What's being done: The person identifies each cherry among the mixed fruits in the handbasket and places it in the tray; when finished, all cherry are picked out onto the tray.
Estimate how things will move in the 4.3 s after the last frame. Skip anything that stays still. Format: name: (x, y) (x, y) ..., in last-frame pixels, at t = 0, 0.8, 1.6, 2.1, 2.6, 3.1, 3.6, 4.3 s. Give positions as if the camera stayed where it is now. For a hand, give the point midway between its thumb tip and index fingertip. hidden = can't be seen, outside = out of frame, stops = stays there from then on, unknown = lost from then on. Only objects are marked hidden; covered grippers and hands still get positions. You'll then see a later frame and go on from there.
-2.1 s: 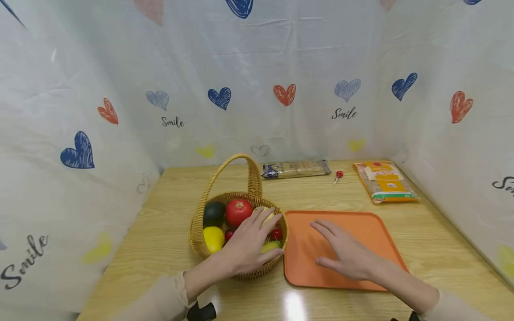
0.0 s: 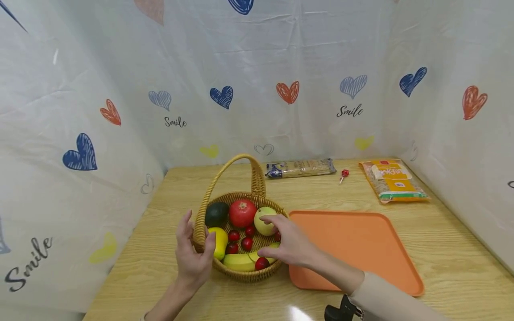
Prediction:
red cherry: (232, 250) (232, 250) (232, 250) (230, 248) (232, 248) (250, 217) (299, 198) (306, 215)
right hand: (256, 236) (235, 253) (232, 250) (227, 247) (231, 250) (247, 221) (298, 201) (306, 217)

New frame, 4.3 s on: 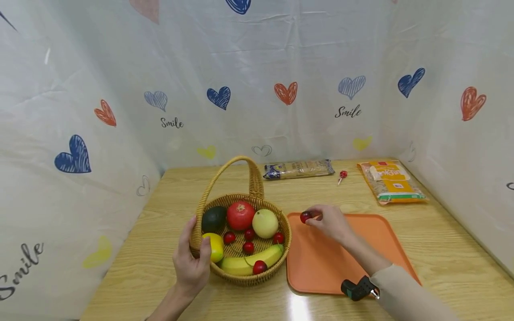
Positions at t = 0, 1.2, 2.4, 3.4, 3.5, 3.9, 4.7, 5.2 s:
red cherry: (305, 217) (303, 229) hidden (302, 229) stops
red cherry: (259, 267) (259, 267) (259, 267) hidden hidden hidden (263, 254) (275, 230)
right hand: (304, 219) (302, 232) (262, 225) (235, 265) (235, 266) (248, 267) (254, 268) (263, 232)

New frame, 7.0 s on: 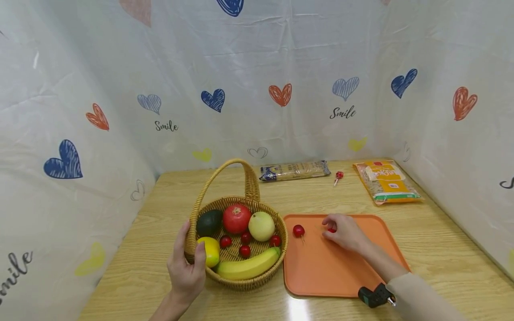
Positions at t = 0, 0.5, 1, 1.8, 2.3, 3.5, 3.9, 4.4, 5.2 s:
right hand: (322, 232) (322, 232) (321, 228) (289, 222) (254, 232) (235, 249) (234, 254) stops

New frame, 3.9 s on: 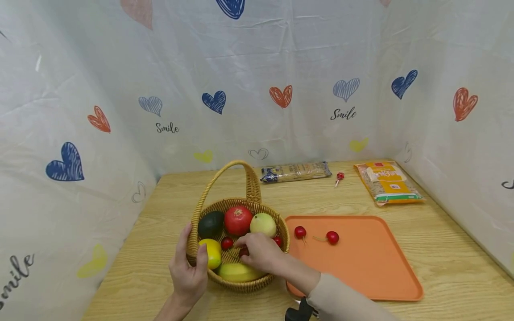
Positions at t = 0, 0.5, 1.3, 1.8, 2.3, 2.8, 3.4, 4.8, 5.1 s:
red cherry: (243, 252) (242, 255) (241, 255) (255, 231) (296, 213) (337, 216) (371, 225) (368, 234) (368, 235)
right hand: (236, 255) (235, 257) (234, 255) (250, 232) (291, 213) (334, 214) (368, 225) (366, 235) (366, 235)

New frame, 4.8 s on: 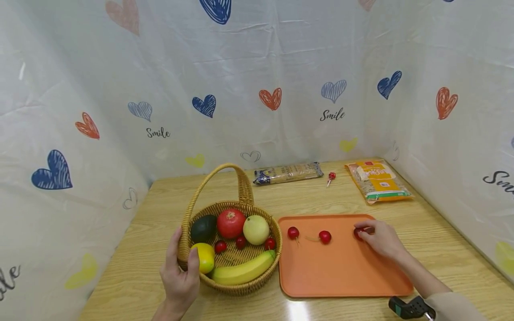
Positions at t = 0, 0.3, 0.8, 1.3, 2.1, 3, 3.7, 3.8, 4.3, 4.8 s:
right hand: (357, 233) (357, 233) (359, 228) (344, 219) (285, 219) (237, 236) (228, 247) (225, 249) (224, 254) (224, 256)

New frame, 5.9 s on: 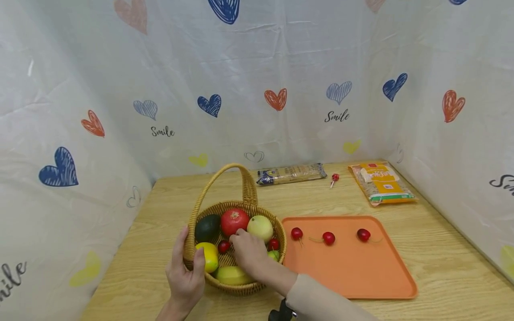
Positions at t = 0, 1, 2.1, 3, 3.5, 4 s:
red cherry: hidden hidden (240, 244) hidden hidden (310, 239)
right hand: (232, 251) (234, 254) (227, 248) (280, 220) (301, 221) (302, 232)

